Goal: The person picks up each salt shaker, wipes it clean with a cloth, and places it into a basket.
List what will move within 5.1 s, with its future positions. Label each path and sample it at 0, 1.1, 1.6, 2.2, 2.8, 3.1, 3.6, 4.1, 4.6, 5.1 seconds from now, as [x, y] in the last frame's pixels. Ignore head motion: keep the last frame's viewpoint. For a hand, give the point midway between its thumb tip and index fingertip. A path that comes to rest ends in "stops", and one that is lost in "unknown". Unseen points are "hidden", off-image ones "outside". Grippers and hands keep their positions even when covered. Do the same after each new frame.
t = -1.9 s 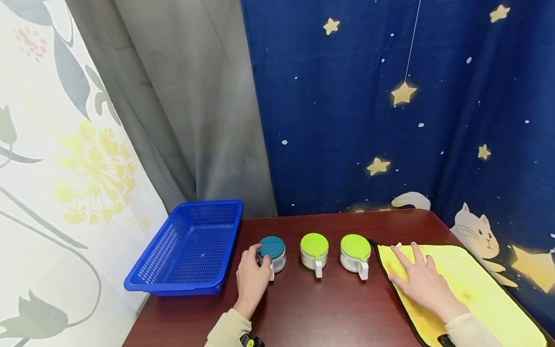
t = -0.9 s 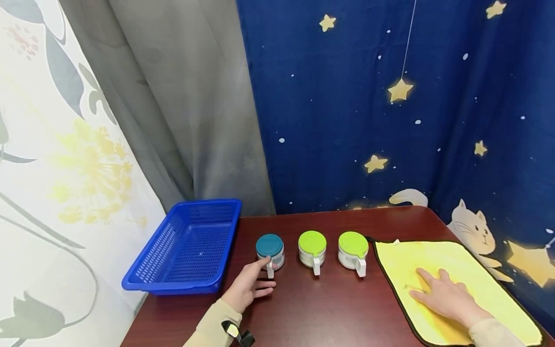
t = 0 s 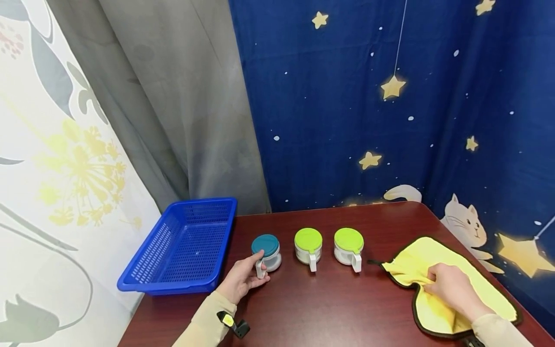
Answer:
glass salt shaker with teal lid: [266, 253] [270, 254] [279, 247] [287, 246] [287, 243] [287, 244] [286, 247] [287, 248] [292, 249] [291, 249]
yellow cloth with black edging: [442, 284] [398, 254] [362, 257] [308, 274] [300, 288] [299, 287] [307, 264] [307, 265] [312, 278] [313, 270]
left hand: [259, 259] [262, 262] [268, 258] [277, 258] [275, 256] [275, 257] [279, 264] [280, 265] [278, 261] [275, 261]
right hand: [425, 288] [395, 239] [359, 239] [302, 257] [294, 270] [294, 269] [301, 244] [302, 246] [310, 261] [311, 247]

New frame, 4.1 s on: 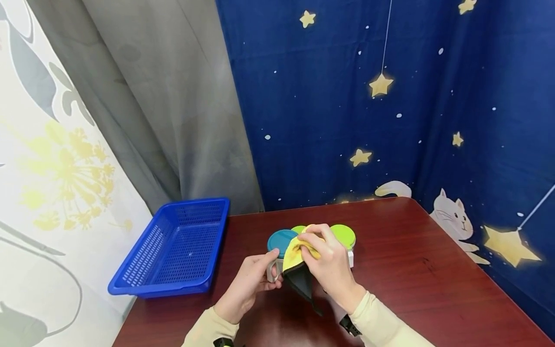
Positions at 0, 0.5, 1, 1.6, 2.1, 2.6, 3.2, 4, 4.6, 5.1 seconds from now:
glass salt shaker with teal lid: [278, 246] [284, 247] [283, 247] [282, 252] [282, 254] [282, 253] [284, 259] [285, 262] [285, 264] [286, 269]
yellow cloth with black edging: [298, 262] [304, 274] [305, 267] [307, 257] [310, 274] [309, 273] [312, 261] [318, 276] [316, 271] [314, 258]
left hand: [273, 263] [271, 259] [267, 259] [265, 263] [261, 262] [261, 260] [269, 263] [266, 264] [266, 266] [265, 270]
right hand: [294, 243] [303, 258] [303, 244] [302, 233] [302, 250] [302, 249] [301, 236] [300, 253] [298, 244] [296, 235]

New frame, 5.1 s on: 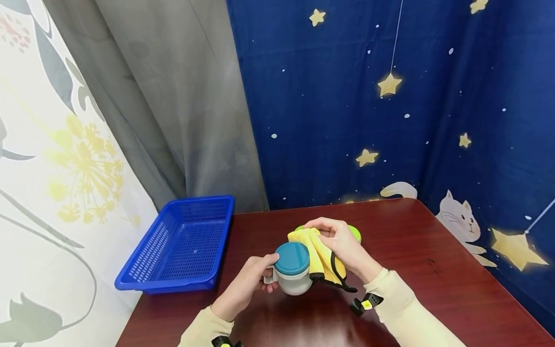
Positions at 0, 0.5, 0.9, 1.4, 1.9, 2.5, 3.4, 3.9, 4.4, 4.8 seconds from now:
glass salt shaker with teal lid: [292, 267] [293, 268] [292, 269] [296, 277] [298, 281] [296, 281] [284, 253] [281, 252] [281, 242] [287, 250]
yellow cloth with black edging: [321, 256] [321, 268] [319, 280] [322, 263] [317, 256] [322, 274] [311, 262] [300, 261] [297, 253] [310, 255]
left hand: [271, 268] [273, 267] [271, 269] [278, 274] [279, 278] [279, 275] [268, 257] [270, 263] [275, 259] [274, 263]
right hand: [303, 233] [297, 245] [295, 253] [296, 247] [294, 242] [289, 257] [304, 237] [286, 246] [278, 255] [301, 234]

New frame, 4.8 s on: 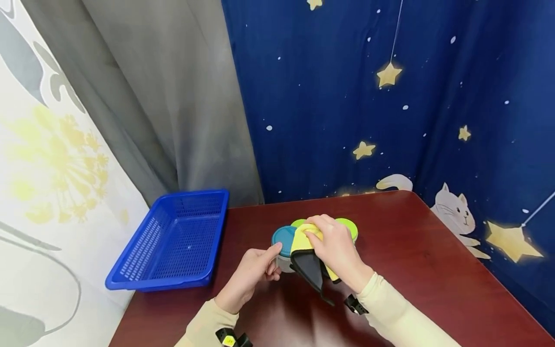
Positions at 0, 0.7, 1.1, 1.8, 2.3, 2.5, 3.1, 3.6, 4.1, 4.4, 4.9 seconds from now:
glass salt shaker with teal lid: [284, 247] [282, 235] [282, 236] [289, 250] [292, 251] [289, 253] [283, 247] [291, 255] [289, 256] [287, 264] [288, 270]
left hand: [271, 261] [276, 257] [277, 258] [275, 262] [278, 263] [280, 264] [279, 268] [280, 267] [280, 269] stops
right hand: [299, 230] [279, 242] [276, 245] [297, 229] [300, 225] [292, 232] [281, 242] [295, 226] [289, 230] [279, 241] [275, 245]

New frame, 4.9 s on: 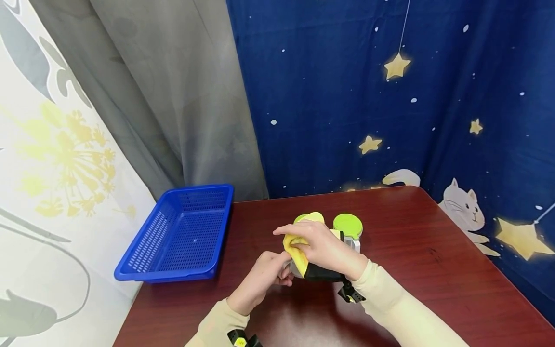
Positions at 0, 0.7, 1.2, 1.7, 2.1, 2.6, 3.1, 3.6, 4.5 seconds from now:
glass salt shaker with teal lid: [291, 264] [294, 251] [277, 233] [241, 202] [208, 183] [191, 187] [187, 206] [184, 209] [183, 215]
yellow cloth with black edging: [306, 250] [311, 240] [319, 245] [336, 240] [357, 232] [372, 233] [379, 238] [379, 243] [376, 250]
left hand: [284, 267] [276, 261] [257, 242] [220, 210] [191, 189] [176, 192] [174, 211] [173, 215] unknown
right hand: [278, 240] [291, 221] [304, 218] [327, 212] [349, 204] [368, 204] [376, 210] [375, 215] [371, 223]

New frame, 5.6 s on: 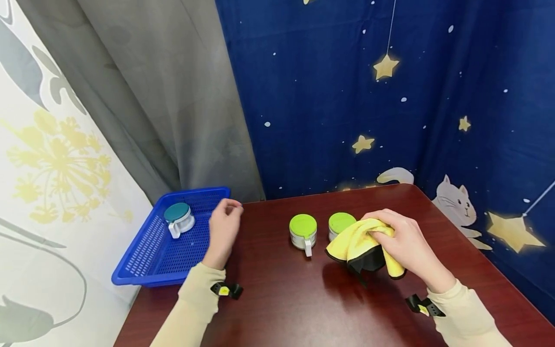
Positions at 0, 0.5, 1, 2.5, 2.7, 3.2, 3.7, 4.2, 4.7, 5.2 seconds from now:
glass salt shaker with green lid: [304, 232] [304, 232] [304, 232] [309, 238] [307, 236] [296, 233] [294, 233] [294, 236] [296, 242] [297, 244]
yellow cloth with black edging: [362, 246] [361, 245] [357, 248] [326, 249] [325, 245] [316, 245] [312, 258] [313, 253] [318, 247] [320, 257]
left hand: [234, 207] [288, 239] [301, 247] [306, 244] [305, 245] [296, 242] [292, 244] [291, 247] [293, 250] [293, 253]
right hand: [363, 226] [362, 228] [362, 231] [327, 238] [323, 233] [311, 242] [311, 253] [314, 242] [316, 234] [320, 245]

